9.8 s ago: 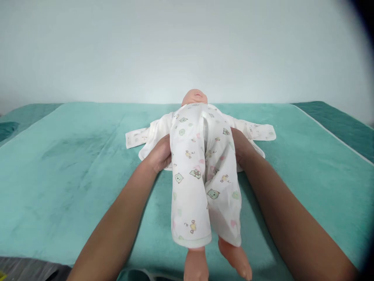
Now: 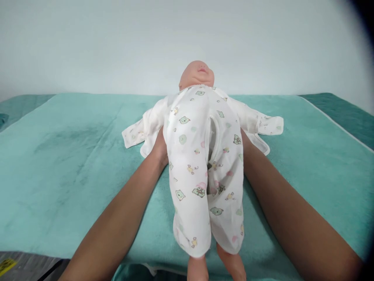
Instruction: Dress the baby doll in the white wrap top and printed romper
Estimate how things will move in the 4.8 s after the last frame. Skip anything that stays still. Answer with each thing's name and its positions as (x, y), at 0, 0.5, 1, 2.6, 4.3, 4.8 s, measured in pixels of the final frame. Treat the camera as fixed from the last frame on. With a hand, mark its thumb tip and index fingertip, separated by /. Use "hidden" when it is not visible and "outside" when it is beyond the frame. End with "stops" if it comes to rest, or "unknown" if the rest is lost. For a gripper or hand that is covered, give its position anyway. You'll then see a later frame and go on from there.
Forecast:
baby doll: hidden (196, 76) (195, 77) (196, 89) stops

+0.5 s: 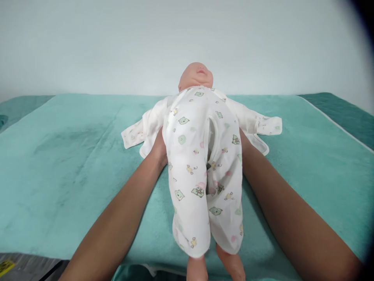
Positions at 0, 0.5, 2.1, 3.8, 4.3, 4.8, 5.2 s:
baby doll: (196, 76) (195, 78) (196, 89) stops
printed romper pants: (206, 160) (205, 161) (203, 159) (203, 160) (203, 160) (203, 161) (205, 168)
left hand: (178, 121)/(183, 126) (179, 122)/(184, 127) (172, 124)/(176, 126) (179, 119)/(180, 109) (182, 122)/(177, 106) (187, 134)/(178, 113) (185, 223)/(189, 197)

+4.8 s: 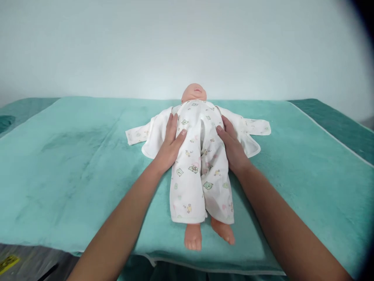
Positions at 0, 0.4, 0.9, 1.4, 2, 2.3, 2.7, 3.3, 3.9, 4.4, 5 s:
printed romper pants: (201, 156) (205, 169) (205, 170) (207, 183) (209, 172) (215, 180) (211, 180) (211, 180) (210, 173) stops
left hand: (187, 131)/(179, 113) (185, 209)/(188, 186) (177, 230)/(182, 226) (172, 262)/(182, 260) (210, 240)/(225, 221) (211, 228)/(222, 216) (220, 253)/(230, 249) (217, 273)/(226, 280) (174, 161)/(180, 156) (183, 161)/(184, 161) (180, 163)/(178, 171)

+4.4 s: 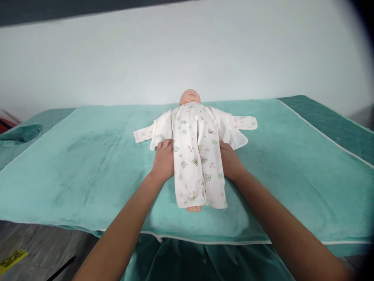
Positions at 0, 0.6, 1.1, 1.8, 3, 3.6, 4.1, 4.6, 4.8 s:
white wrap top: (162, 129) (162, 130) (162, 131) (175, 125) (178, 121) (184, 131) (188, 128) (193, 132) (193, 132)
left hand: (181, 153)/(182, 153) (179, 155)/(177, 161) (164, 151)/(169, 151) (154, 142)/(154, 142) (164, 131)/(159, 122) (185, 147)/(192, 142) (179, 150)/(184, 153) (183, 102)/(186, 105) (188, 104)/(190, 105)
right hand: (210, 154)/(206, 154) (208, 158)/(205, 158) (233, 143)/(232, 139) (206, 145)/(207, 147) (186, 110)/(187, 114) (176, 118)/(179, 112) (197, 102)/(193, 101) (190, 106)/(198, 109) (195, 104)/(197, 109)

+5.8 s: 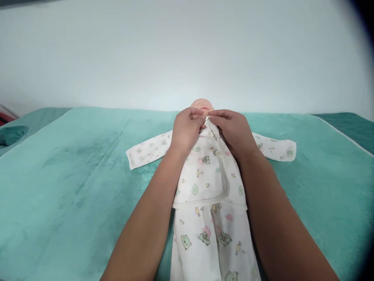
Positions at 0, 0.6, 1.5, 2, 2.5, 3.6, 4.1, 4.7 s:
left hand: (207, 116)/(205, 115) (206, 118)/(207, 114) (200, 121)/(205, 120) (201, 123)/(207, 121) (209, 132)/(211, 136) (212, 132)/(212, 132) (215, 131)/(212, 130) (208, 135)/(209, 136)
right hand: (211, 118)/(208, 116) (206, 122)/(205, 118) (215, 124)/(210, 122) (211, 137)/(227, 142) (218, 133)/(220, 137) (215, 137)/(215, 132) (209, 144)/(210, 137) (213, 157)/(221, 155)

